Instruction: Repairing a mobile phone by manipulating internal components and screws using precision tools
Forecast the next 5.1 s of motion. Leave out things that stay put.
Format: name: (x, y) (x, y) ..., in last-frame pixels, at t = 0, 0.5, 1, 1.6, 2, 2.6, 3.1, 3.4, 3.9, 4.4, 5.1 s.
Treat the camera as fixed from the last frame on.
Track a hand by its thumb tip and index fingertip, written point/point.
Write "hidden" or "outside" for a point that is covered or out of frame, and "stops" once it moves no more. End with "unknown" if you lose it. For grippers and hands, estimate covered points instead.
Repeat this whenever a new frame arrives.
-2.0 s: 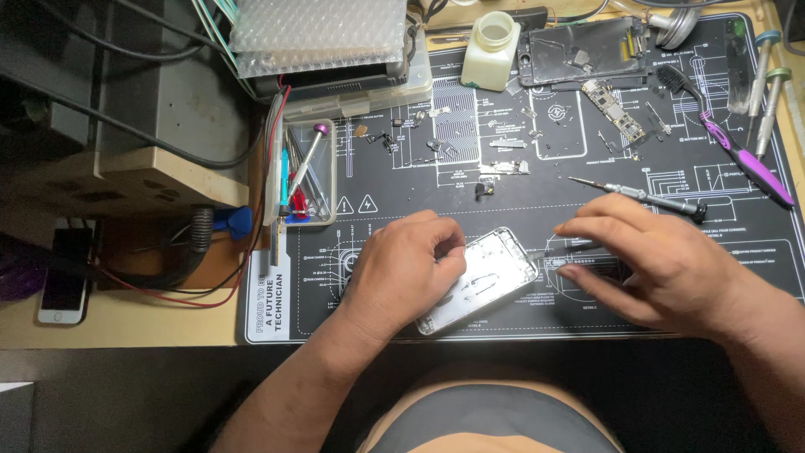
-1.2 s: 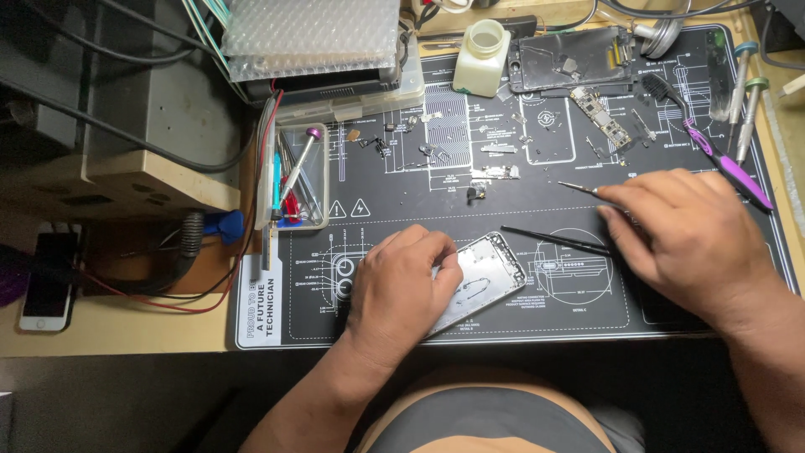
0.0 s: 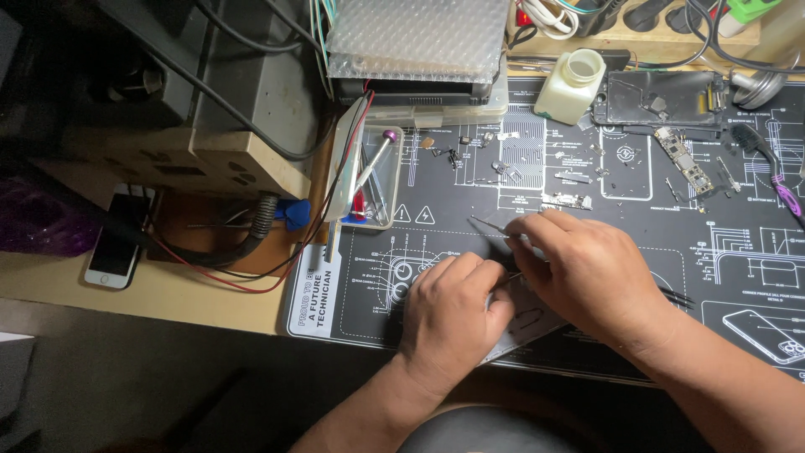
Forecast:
grey precision screwdriver: (528, 244) (585, 275) (577, 292) (574, 288) (575, 290) (576, 291) (593, 295) (596, 294) (592, 295) (590, 292) (599, 295)
left hand: (494, 291)/(489, 294) (489, 275)/(499, 271) (496, 254)/(518, 262) (492, 249)/(512, 255) (493, 249)/(513, 253) (497, 249)/(514, 253) (498, 250)/(513, 250) (504, 249)/(520, 253) (509, 255)/(518, 258) (505, 252)/(517, 254) (502, 255)/(515, 251)
right hand: (521, 243)/(521, 239) (572, 288)/(570, 274) (564, 304)/(559, 288) (563, 300)/(556, 287) (563, 298)/(558, 285) (566, 300)/(559, 287) (582, 302)/(574, 287) (583, 300)/(576, 288) (578, 302)/(571, 289) (577, 300)/(570, 287) (586, 303)/(578, 287)

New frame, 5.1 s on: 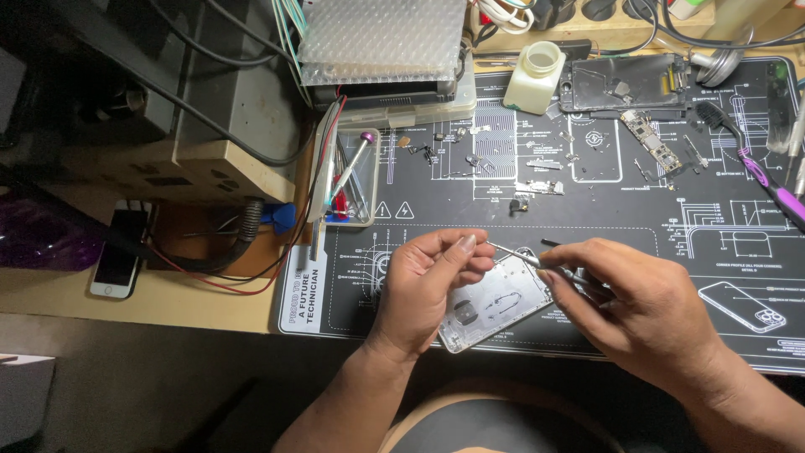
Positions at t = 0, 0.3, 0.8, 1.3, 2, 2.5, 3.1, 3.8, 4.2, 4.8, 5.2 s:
grey precision screwdriver: (553, 269) (574, 291) (558, 284) (557, 280) (557, 280) (562, 280) (567, 297) (556, 297) (555, 297) (546, 297) (535, 286)
left hand: (472, 241)/(485, 238) (480, 257)/(487, 250) (488, 241)/(505, 245) (486, 240)/(503, 242) (493, 241)/(508, 243) (488, 240)/(506, 242) (490, 274)/(497, 262) (484, 273)/(495, 264) (484, 271)/(496, 262) (479, 269)/(487, 262) (465, 268)/(473, 258)
right hand: (551, 281)/(543, 267) (571, 296)/(566, 280) (557, 284)/(547, 274) (557, 280)/(547, 268) (555, 283)/(552, 268) (562, 283)/(556, 270) (558, 299)/(555, 289) (551, 298)/(548, 285) (552, 297)/(547, 282) (550, 295)/(543, 289) (533, 287)/(524, 272)

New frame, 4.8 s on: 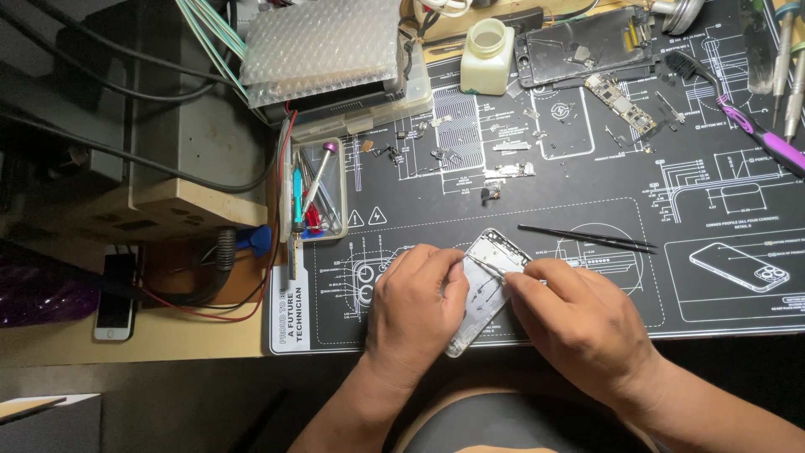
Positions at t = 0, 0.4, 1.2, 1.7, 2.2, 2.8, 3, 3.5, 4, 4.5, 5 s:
silver phone housing: (475, 292) (466, 287) stops
grey precision screwdriver: (521, 288) (510, 277) (509, 281) (519, 267) (511, 266) (502, 274) (501, 275) (502, 275) (501, 274) (500, 275) (526, 261)
left hand: (453, 268)/(459, 259) (438, 267)/(445, 256) (438, 268)/(447, 255) (437, 267)/(444, 255) (422, 253)/(433, 241) (438, 260)/(439, 251) (438, 259)/(437, 252) (440, 259)/(438, 253) (439, 259)/(438, 255) (438, 261)/(436, 248) (430, 263)/(432, 248)
right hand: (524, 285)/(517, 281) (508, 279)/(496, 265) (510, 285)/(503, 278) (515, 277)/(509, 264) (504, 276)/(497, 263) (492, 284)/(489, 269) (491, 285)/(488, 270) (490, 285)/(487, 268) (491, 286)/(488, 269) (493, 285)/(488, 270) (522, 269)/(516, 263)

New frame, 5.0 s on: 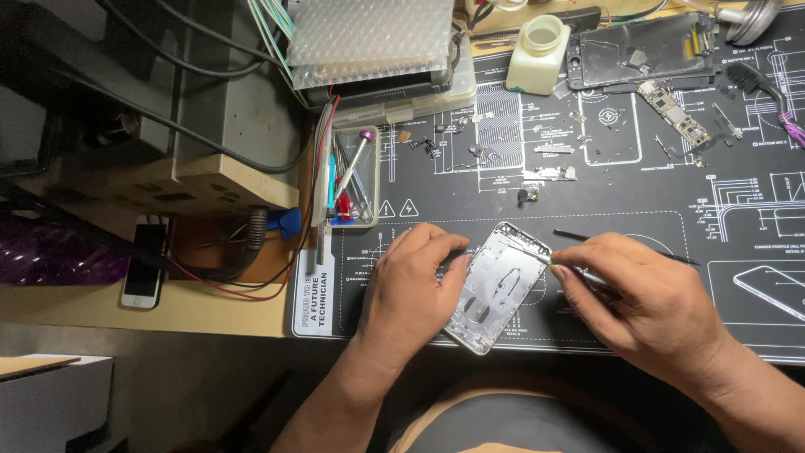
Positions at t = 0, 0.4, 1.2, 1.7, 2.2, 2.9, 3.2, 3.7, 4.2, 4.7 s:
silver phone housing: (494, 288) (501, 298) (507, 297) stops
grey precision screwdriver: (566, 267) (569, 263) (582, 264) (582, 263) (582, 264) (587, 266) (586, 267) stops
left hand: (462, 259)/(465, 245) (477, 266)/(476, 243) (472, 263)/(468, 267) (476, 265)/(474, 274) (498, 272)/(492, 276) (491, 267)/(495, 269) (484, 277)/(492, 257) (492, 272)/(497, 258) stops

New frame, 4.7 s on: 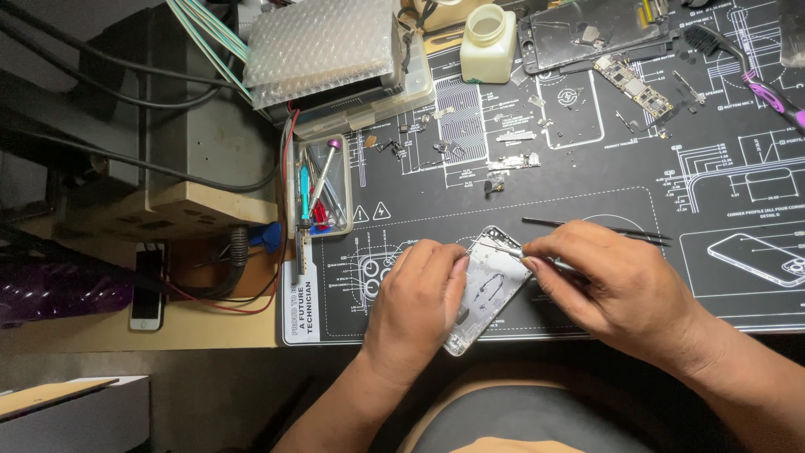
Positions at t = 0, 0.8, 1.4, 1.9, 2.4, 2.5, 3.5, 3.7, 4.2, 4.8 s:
grey precision screwdriver: (542, 260) (533, 281) (529, 282) (529, 279) (528, 278) (528, 278) (527, 279) (522, 283) (525, 280) (530, 277)
right hand: (532, 267)/(526, 258) (527, 286)/(521, 271) (522, 287)/(521, 276) (522, 286)/(519, 271) (521, 283)/(518, 270) (521, 283)/(518, 270) (521, 288)/(518, 271) (523, 287)/(520, 276) (517, 286)/(515, 269) (520, 284)/(519, 269)

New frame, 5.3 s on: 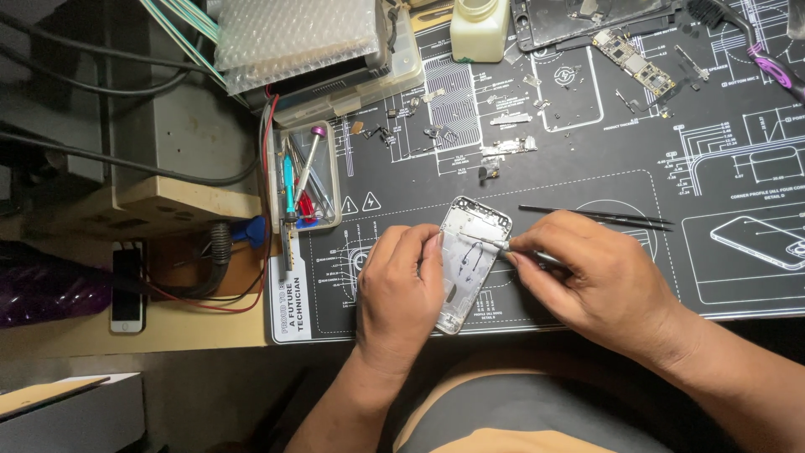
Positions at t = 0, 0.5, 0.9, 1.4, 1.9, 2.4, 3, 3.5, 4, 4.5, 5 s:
grey precision screwdriver: (525, 252) (523, 253) (525, 252) (528, 258) (525, 258) (526, 255) (526, 255) (525, 254) (516, 254) (506, 253) (504, 252)
left hand: (432, 242)/(437, 238) (431, 240)/(436, 235) (431, 243)/(436, 236) (458, 250)/(457, 225) (457, 246)/(453, 237) (459, 247)/(453, 236) (458, 248)/(453, 235) (458, 248)/(453, 235) (434, 250)/(434, 227) (429, 244)/(437, 231) (429, 246)/(439, 233)
right hand: (515, 262)/(512, 253) (517, 263)/(513, 254) (518, 263)/(515, 254) (515, 269)/(511, 257) (514, 269)/(510, 260) (514, 268)/(510, 259) (514, 268)/(510, 256) (513, 267)/(510, 255) (509, 262)/(506, 253) (497, 259)/(497, 248) (496, 254)/(495, 246)

